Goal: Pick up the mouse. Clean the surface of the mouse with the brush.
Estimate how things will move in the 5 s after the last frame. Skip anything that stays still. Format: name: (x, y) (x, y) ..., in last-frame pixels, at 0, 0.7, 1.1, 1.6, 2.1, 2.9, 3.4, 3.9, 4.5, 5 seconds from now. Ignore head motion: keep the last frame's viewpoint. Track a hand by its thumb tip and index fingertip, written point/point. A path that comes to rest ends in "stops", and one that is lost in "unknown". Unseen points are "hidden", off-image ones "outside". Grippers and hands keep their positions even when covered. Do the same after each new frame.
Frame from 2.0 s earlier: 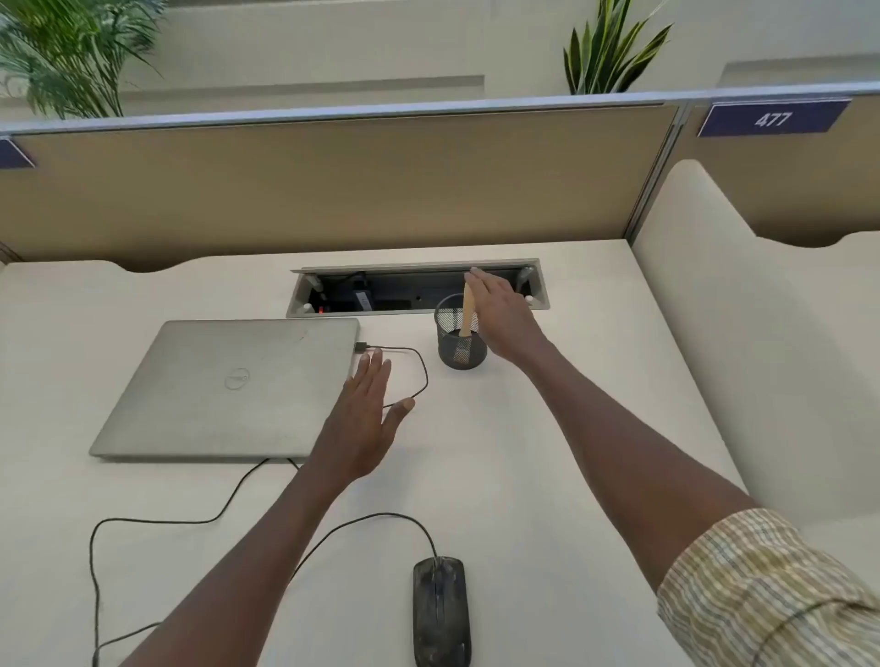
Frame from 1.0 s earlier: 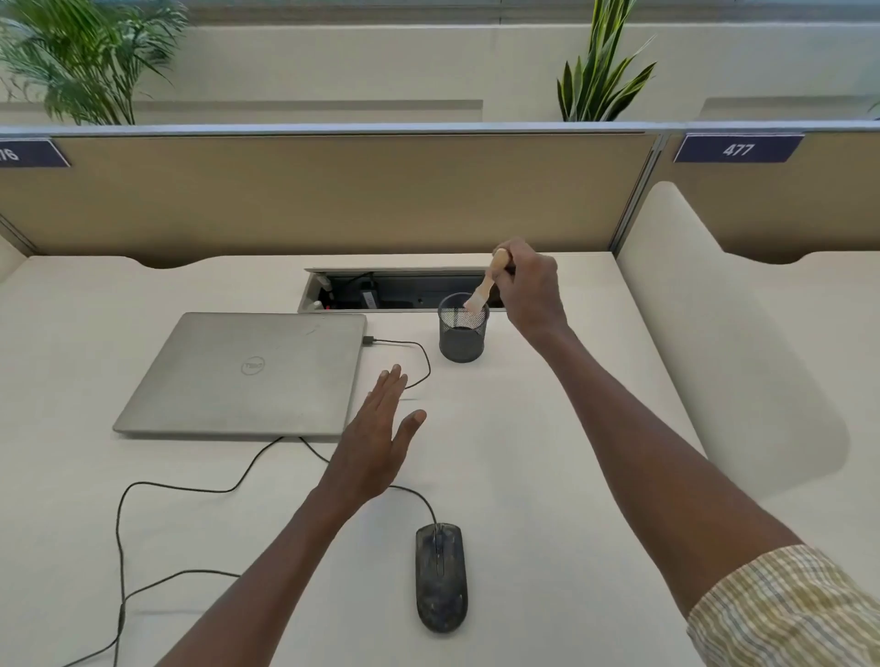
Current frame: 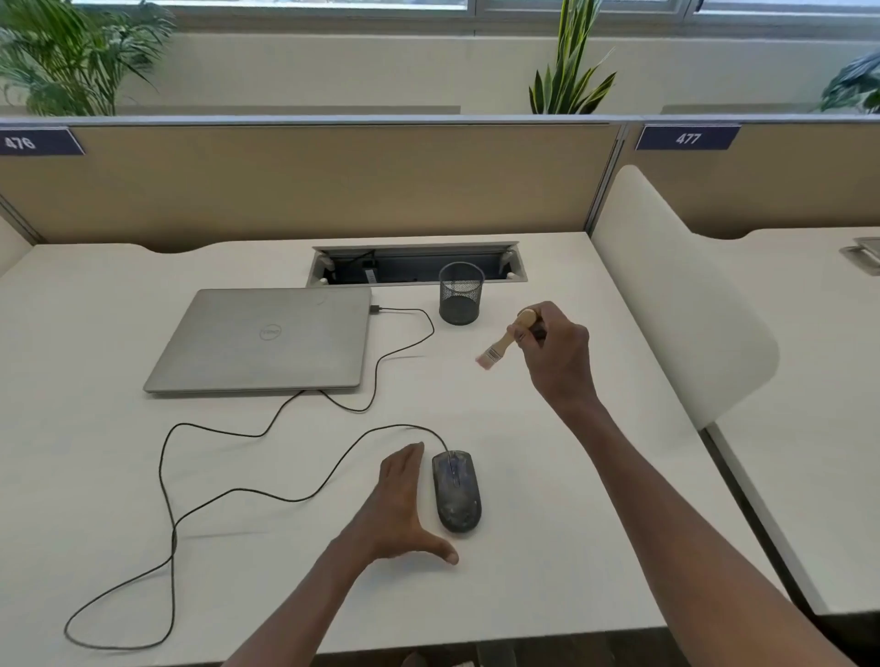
small wooden-handled brush: (506, 340) (532, 387) (532, 406) (529, 441) (551, 548) outside outside outside outside outside
black wired computer mouse: (457, 491) (457, 489) (451, 485) (462, 522) (486, 646) outside outside outside outside outside
left hand: (464, 557)/(417, 442) (474, 541)/(435, 443) (469, 532)/(436, 450) (490, 594)/(452, 481) outside/(463, 581) outside outside outside outside outside
right hand: (518, 324)/(526, 323) (547, 372)/(553, 371) (546, 394)/(551, 391) (546, 424)/(551, 410) (561, 530)/(576, 489) (404, 647)/(440, 596) outside/(444, 666) outside outside outside

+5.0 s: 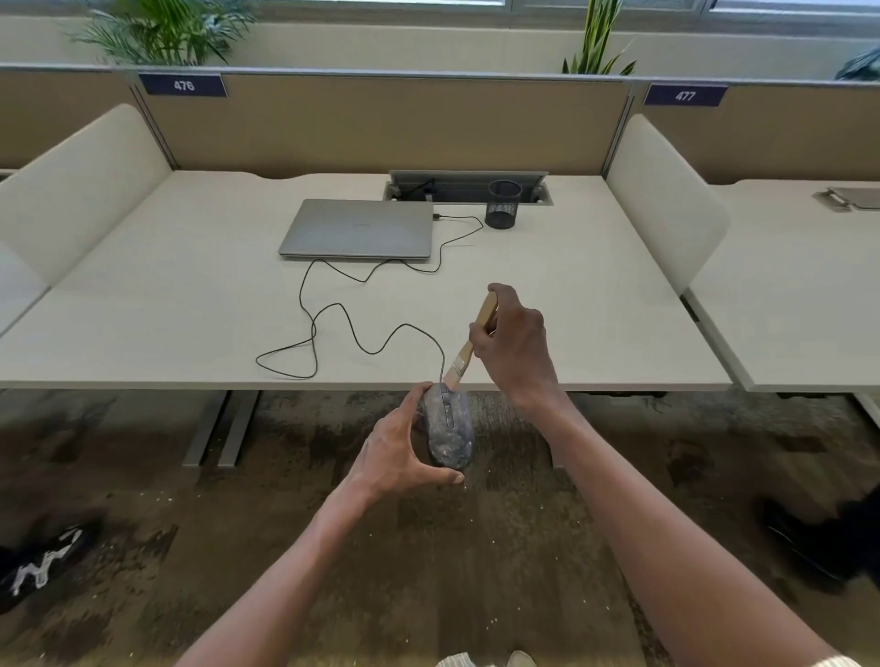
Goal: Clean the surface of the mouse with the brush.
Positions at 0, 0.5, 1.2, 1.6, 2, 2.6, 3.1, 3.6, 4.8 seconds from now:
small wooden-handled brush: (472, 342) (485, 350) (488, 359) (490, 353) (479, 350) (479, 356) (477, 357) (491, 358) (479, 359)
black wired computer mouse: (448, 426) (446, 428) (447, 429) (445, 428) (443, 422) (444, 412) (444, 414) (437, 417) (433, 412)
left hand: (467, 475)/(428, 381) (464, 479)/(423, 382) (464, 481)/(424, 383) (465, 480)/(423, 381) (465, 474)/(421, 377) (465, 464)/(419, 367) (465, 464)/(419, 368) stops
right hand: (479, 324)/(492, 287) (488, 329)/(505, 291) (490, 339)/(509, 299) (493, 336)/(517, 295) (484, 332)/(507, 295) (481, 338)/(502, 296) (481, 339)/(502, 295) (493, 339)/(517, 295) (483, 342)/(505, 300)

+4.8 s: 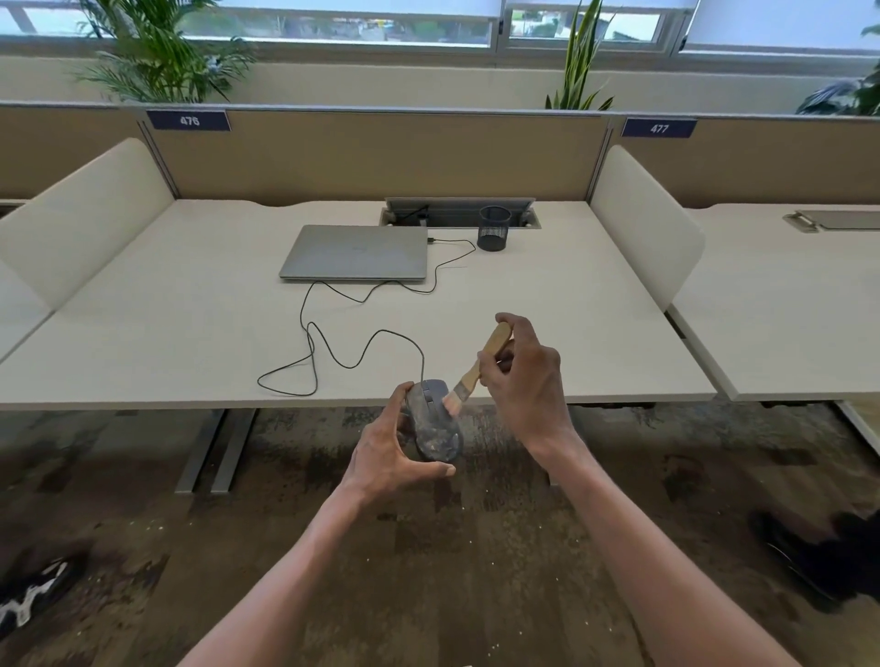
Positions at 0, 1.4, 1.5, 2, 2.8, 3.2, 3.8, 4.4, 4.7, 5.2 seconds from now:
small wooden-handled brush: (477, 369) (454, 375) (449, 386) (459, 390) (477, 365) (470, 393) (454, 398) (465, 392) (481, 380) (479, 365)
black wired computer mouse: (435, 421) (427, 409) (424, 407) (425, 406) (423, 410) (409, 398) (411, 389) (407, 383) (411, 385) (425, 400)
left hand: (458, 467)/(413, 380) (451, 453)/(404, 370) (449, 452)/(403, 370) (451, 453)/(404, 368) (450, 456)/(401, 371) (438, 442)/(387, 364) (438, 434)/(389, 358) (437, 425)/(386, 353) (437, 427)/(389, 352) (443, 449)/(406, 360)
right hand: (481, 353)/(500, 313) (477, 370)/(464, 369) (472, 383)/(456, 381) (469, 376)/(470, 373) (494, 362)/(492, 354) (508, 395)/(482, 388) (469, 402)/(453, 396) (493, 395)/(477, 382) (503, 385)/(496, 369) (511, 366)/(496, 353)

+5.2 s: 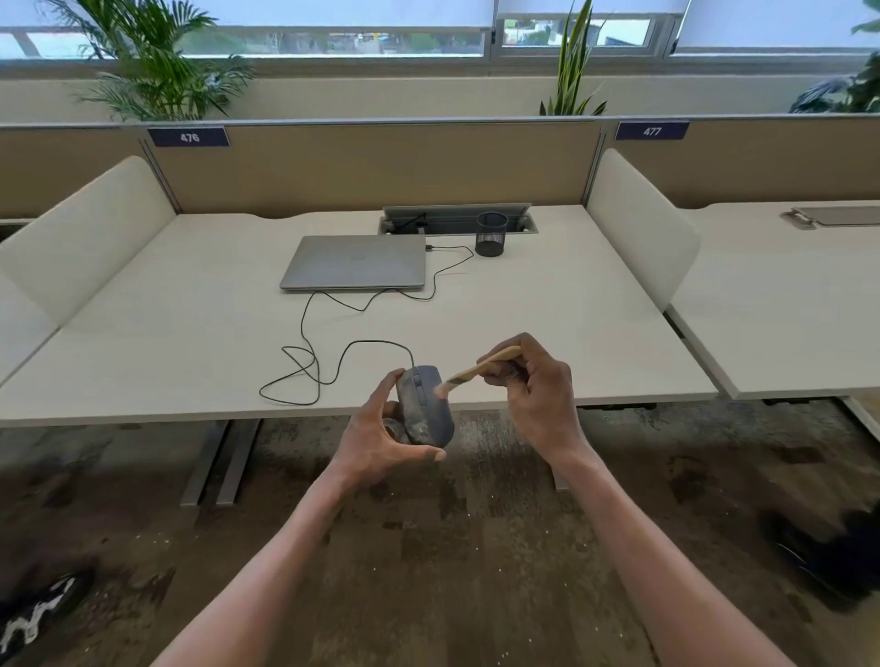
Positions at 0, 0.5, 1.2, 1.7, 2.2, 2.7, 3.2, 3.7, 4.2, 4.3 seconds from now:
small wooden-handled brush: (477, 370) (455, 369) (451, 402) (461, 406) (467, 366) (470, 349) (452, 386) (469, 372) (459, 393) (459, 406)
black wired computer mouse: (425, 406) (422, 409) (414, 399) (406, 394) (420, 408) (428, 412) (413, 396) (417, 402) (415, 400) (413, 397)
left hand: (444, 454)/(405, 367) (443, 457)/(402, 367) (439, 441)/(394, 367) (433, 434)/(383, 361) (441, 455)/(400, 367) (445, 461)/(411, 368) (435, 441)/(393, 363) (435, 449)/(399, 363) (439, 445)/(395, 365) (439, 442)/(394, 364)
right hand: (509, 370)/(494, 357) (481, 364)/(467, 360) (478, 404)/(455, 399) (489, 405)/(468, 399) (495, 371)/(478, 358) (503, 345)/(478, 338) (486, 382)/(459, 377) (511, 373)/(481, 359) (491, 388)/(467, 384) (494, 406)/(466, 402)

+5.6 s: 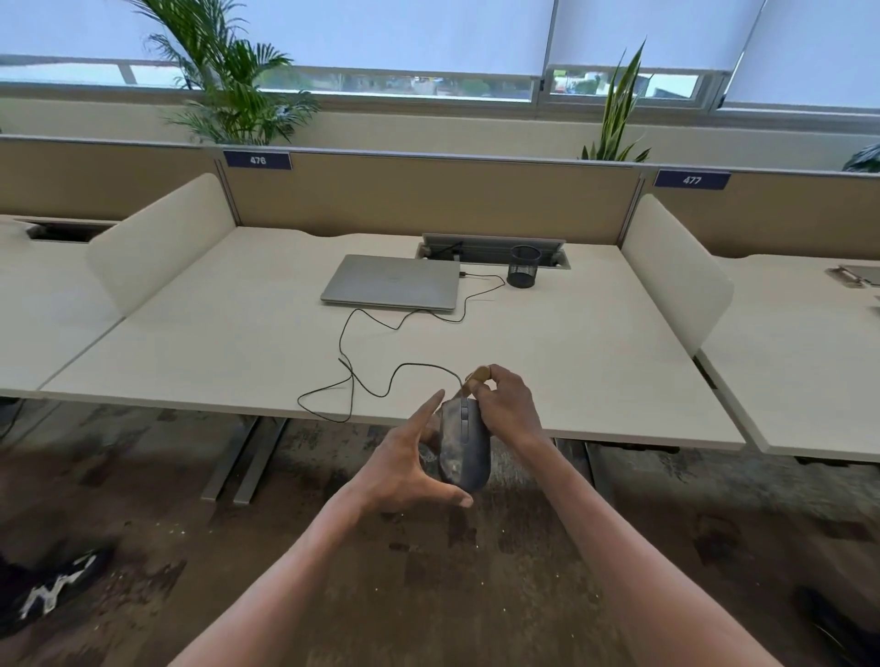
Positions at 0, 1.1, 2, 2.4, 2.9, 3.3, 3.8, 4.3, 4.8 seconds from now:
small wooden-handled brush: (476, 381) (519, 389) (468, 371) (408, 418) (400, 414) (411, 401) (422, 378) (428, 376) (440, 370)
black wired computer mouse: (463, 444) (465, 429) (458, 427) (446, 446) (447, 445) (457, 440) (460, 439) (458, 437) (450, 435)
left hand: (474, 502)/(445, 387) (482, 462)/(436, 425) (469, 450)/(434, 411) (464, 454)/(431, 438) (464, 461)/(427, 449) (469, 462)/(432, 446) (466, 465)/(433, 425) (460, 462)/(432, 426) (456, 461)/(428, 417)
right hand: (474, 381)/(466, 390) (523, 387)/(513, 395) (473, 359)/(476, 347) (400, 394)/(406, 390) (391, 391)/(395, 384) (407, 378)/(411, 372) (420, 353)/(423, 352) (432, 358)/(431, 350) (450, 352)/(443, 343)

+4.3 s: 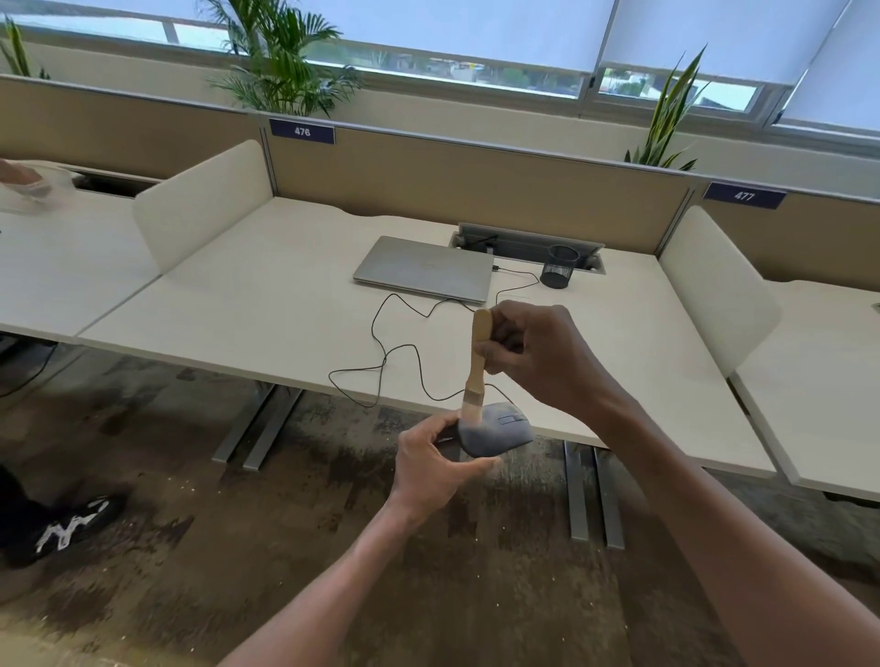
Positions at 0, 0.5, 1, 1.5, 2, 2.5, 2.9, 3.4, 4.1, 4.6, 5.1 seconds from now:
small wooden-handled brush: (477, 366) (489, 361) (492, 366) (450, 394) (445, 375) (477, 357) (493, 357) (495, 372) (487, 372) (478, 374) (481, 381)
black wired computer mouse: (495, 430) (489, 428) (486, 429) (487, 430) (483, 426) (487, 431) (485, 441) (474, 449) (471, 452) (473, 454) (474, 459)
left hand: (495, 456)/(468, 417) (493, 454)/(467, 407) (486, 455)/(462, 405) (488, 456)/(463, 433) (483, 453)/(453, 430) (487, 457)/(460, 409) (486, 469)/(461, 416) (466, 479)/(445, 425) (464, 485)/(444, 428) (465, 491)/(446, 432) (466, 497)/(448, 436)
right hand: (483, 348)/(483, 340) (502, 344)/(496, 334) (513, 344)/(500, 338) (447, 364)/(452, 363) (448, 356)/(455, 347) (486, 332)/(487, 331) (503, 331)/(501, 331) (516, 355)/(508, 349) (506, 353)/(499, 346) (489, 350)/(488, 344) (493, 356)/(491, 351)

